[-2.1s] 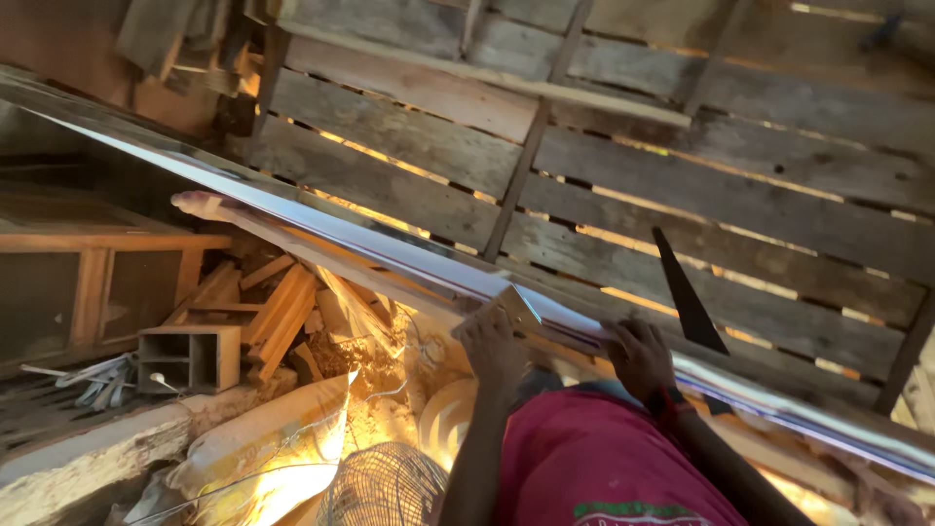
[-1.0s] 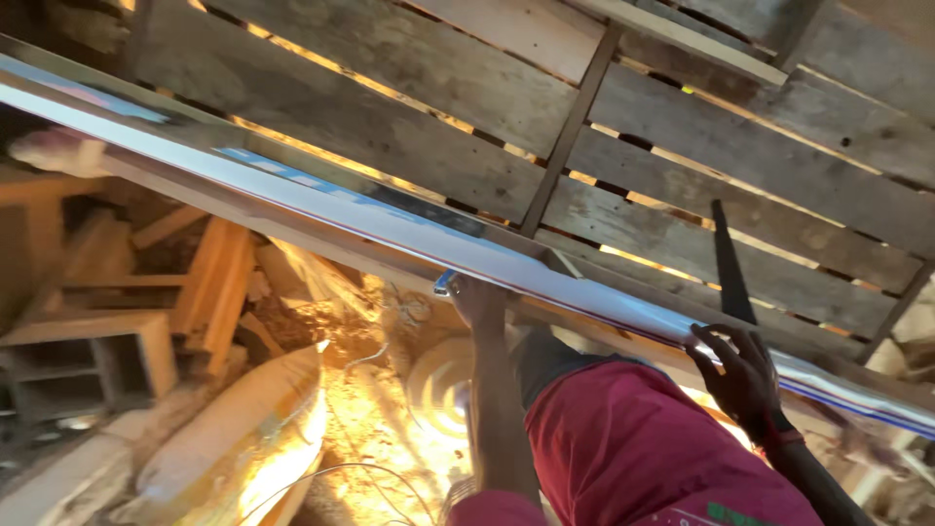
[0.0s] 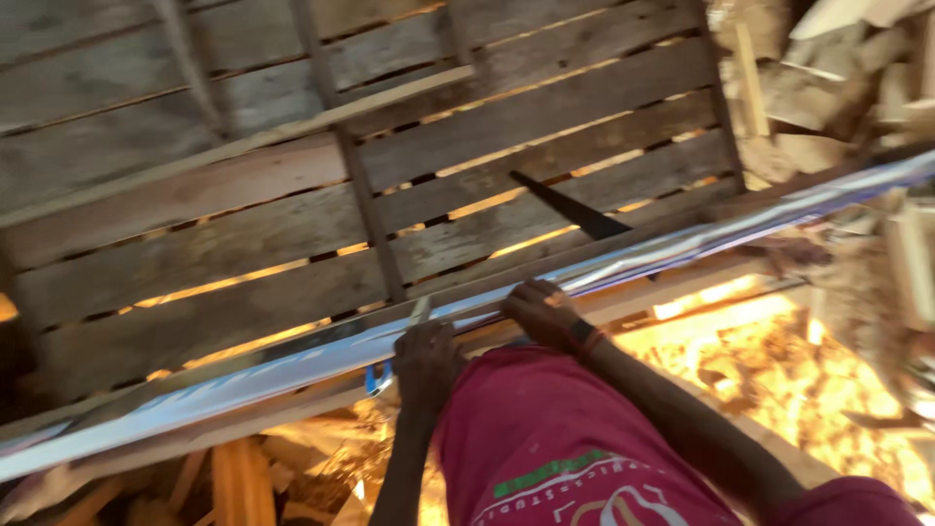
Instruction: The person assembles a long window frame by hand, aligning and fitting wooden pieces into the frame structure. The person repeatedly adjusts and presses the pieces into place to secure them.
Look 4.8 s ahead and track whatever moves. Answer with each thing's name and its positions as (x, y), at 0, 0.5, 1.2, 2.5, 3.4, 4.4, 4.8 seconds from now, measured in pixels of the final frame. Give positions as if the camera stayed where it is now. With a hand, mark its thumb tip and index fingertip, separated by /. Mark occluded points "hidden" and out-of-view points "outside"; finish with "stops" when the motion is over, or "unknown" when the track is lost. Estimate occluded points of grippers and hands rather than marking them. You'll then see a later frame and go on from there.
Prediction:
long blue and white printed banner: (453, 317) (427, 328) (444, 323) (439, 329) (389, 341) (382, 344) (390, 343)
left hand: (460, 347)/(451, 325) (433, 338)/(432, 330) (430, 336)/(428, 335) (430, 342)/(422, 340) (297, 387)/(279, 371) (287, 377)/(277, 367) (322, 370)/(310, 358)
right hand: (511, 313)/(505, 311) (500, 309)/(500, 305) (493, 318)/(496, 308) (481, 323)/(481, 319) (482, 305)/(492, 296) stops

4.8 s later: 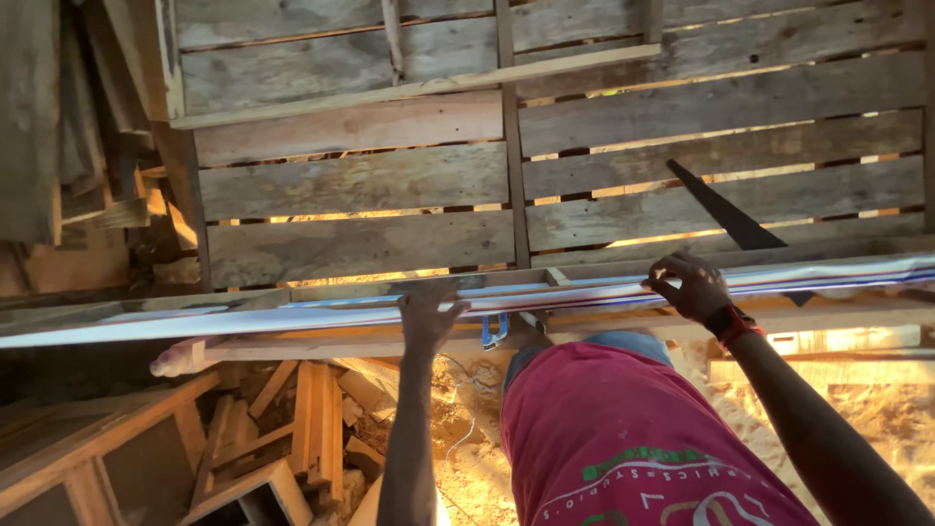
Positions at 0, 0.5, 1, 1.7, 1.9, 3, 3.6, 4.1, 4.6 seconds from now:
metal staple gun with blue handle: (494, 329) (494, 329) (494, 329) (494, 329) (494, 329) (494, 329) (494, 329) (495, 345) (555, 367)
long blue and white printed banner: (541, 297) (555, 297) (566, 295) (582, 298) (591, 295) (603, 288) (564, 302) (594, 295) (617, 286)
left hand: (470, 307)/(458, 293) (509, 300)/(497, 295) (562, 298)/(545, 295) (566, 301)/(550, 302) (581, 304)/(549, 304) (596, 297)/(576, 292) (542, 349)/(519, 344) (535, 318)/(525, 322) (567, 346)/(573, 339)
right hand: (643, 283)/(653, 276) (626, 291)/(627, 276) (573, 297)/(584, 293) (645, 292)/(639, 287) (643, 292)/(638, 286) (687, 278)/(681, 273) (692, 287)/(687, 284) (752, 287)/(735, 276) (731, 281)/(730, 274)

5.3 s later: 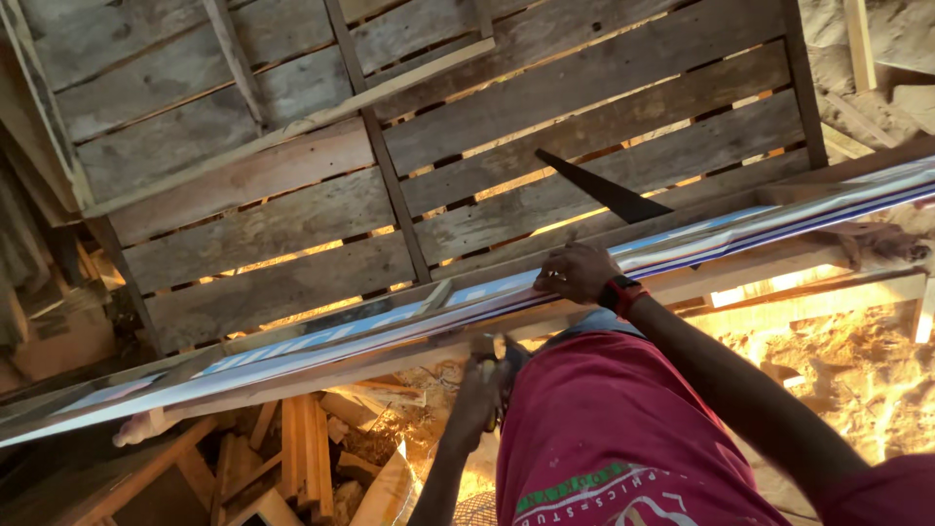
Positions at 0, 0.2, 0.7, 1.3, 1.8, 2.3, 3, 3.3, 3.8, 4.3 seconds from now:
metal staple gun with blue handle: (497, 373) (506, 359) (531, 324) (499, 341) (524, 345) (509, 333) (448, 362) (437, 367) (433, 361) (453, 343)
long blue and white printed banner: (460, 307) (466, 305) (466, 307) (462, 307) (462, 309) (456, 309) (450, 310) (435, 313) stops
left hand: (503, 376)/(493, 356) (522, 395)/(514, 353) (526, 364)/(516, 325) (546, 357)/(541, 336) (549, 361)/(534, 340) (540, 342)/(536, 337) (465, 399)/(461, 367) (451, 404)/(442, 366) (442, 396)/(437, 356) (460, 386)/(450, 340)
right hand: (537, 287)/(544, 281) (539, 287)/(547, 280) (537, 291)/(545, 284) (494, 321)/(511, 289) (507, 305)/(515, 302) (516, 307)/(515, 303) (504, 301)/(505, 287) (487, 304)/(492, 294) (491, 300)/(497, 294) (489, 301)/(489, 289)

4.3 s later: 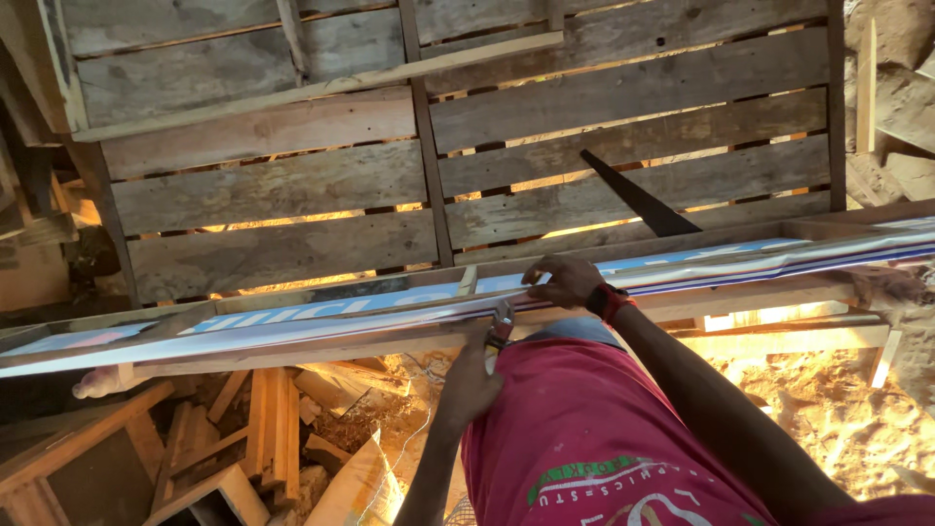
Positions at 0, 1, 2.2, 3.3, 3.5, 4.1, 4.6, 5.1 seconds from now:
metal staple gun with blue handle: (500, 327) (499, 337) (478, 345) (414, 347) (432, 331) hidden hidden hidden
long blue and white printed banner: (475, 298) (467, 307) (470, 302) (433, 306) (431, 301) (457, 304) stops
left hand: (496, 373)/(490, 325) (507, 371)/(512, 350) (485, 376)/(483, 354) (400, 386)/(407, 349) (419, 371)/(421, 331) (437, 371)/(439, 347) (435, 359)/(433, 338) (434, 378)/(428, 358)
right hand: (530, 292)/(529, 280) (479, 309)/(499, 288) (521, 272)/(520, 261) (460, 302)/(470, 297) (453, 303)/(469, 299) (392, 328)/(413, 300) (398, 309)/(416, 313) (405, 308)/(419, 316)

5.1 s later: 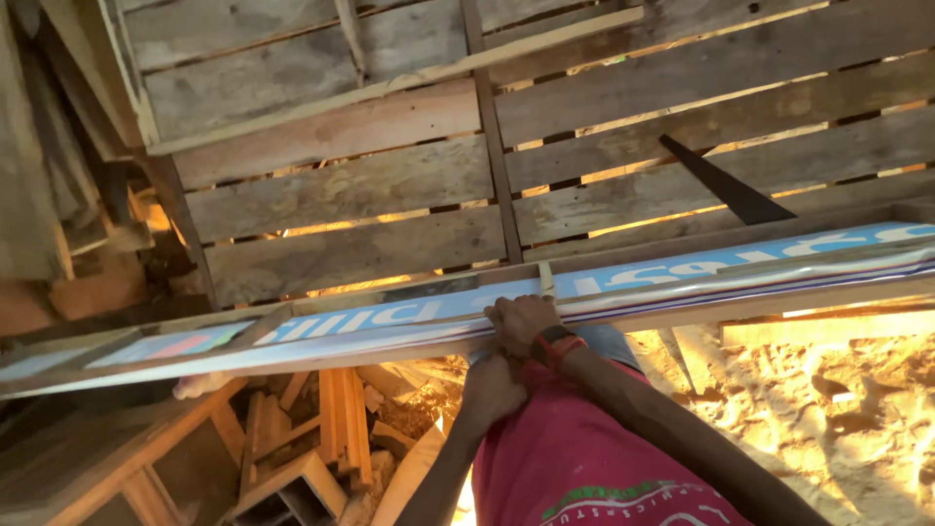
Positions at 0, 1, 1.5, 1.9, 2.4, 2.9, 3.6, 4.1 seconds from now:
metal staple gun with blue handle: hidden hidden hidden (511, 359) (422, 375) (373, 385) (379, 360) hidden
long blue and white printed banner: (548, 302) (551, 301) (549, 297) (542, 303) (514, 307) (483, 317) (458, 325) (440, 325)
left hand: (523, 381)/(513, 360) (529, 371)/(517, 349) (523, 347)/(512, 345) (509, 386)/(511, 354) (429, 414)/(425, 374) (371, 420)/(371, 381) (425, 339)/(410, 324) (363, 373)/(352, 351)
right hand: (489, 311)/(501, 317) (490, 306)/(505, 316) (489, 308)/(503, 315) (509, 292)/(518, 284) (463, 323)/(467, 312) (427, 333)/(424, 324) (456, 335)/(446, 321) (424, 338)/(415, 327)

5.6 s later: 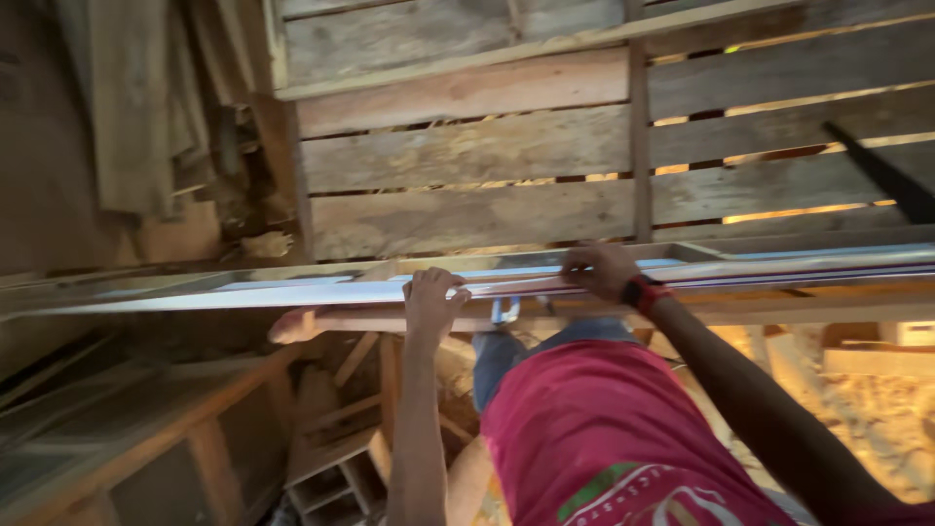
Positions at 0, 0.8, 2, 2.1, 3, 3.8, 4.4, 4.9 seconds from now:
long blue and white printed banner: (614, 275) (560, 280) (595, 273) (595, 274) (599, 274) (597, 276) (638, 276) (632, 275)
left hand: (467, 295)/(460, 284) (420, 295)/(420, 289) (478, 293)/(480, 284) (479, 300)/(482, 287) (478, 286)/(477, 286) (480, 285)/(477, 279) (475, 285)/(473, 278) (474, 283)/(469, 277)
right hand: (566, 276)/(569, 273) (589, 275)/(589, 272) (504, 292)/(509, 280) (503, 287)/(508, 279) (501, 286)/(510, 282) (500, 284)/(509, 280) (572, 280)/(582, 277) (558, 285)/(562, 273)

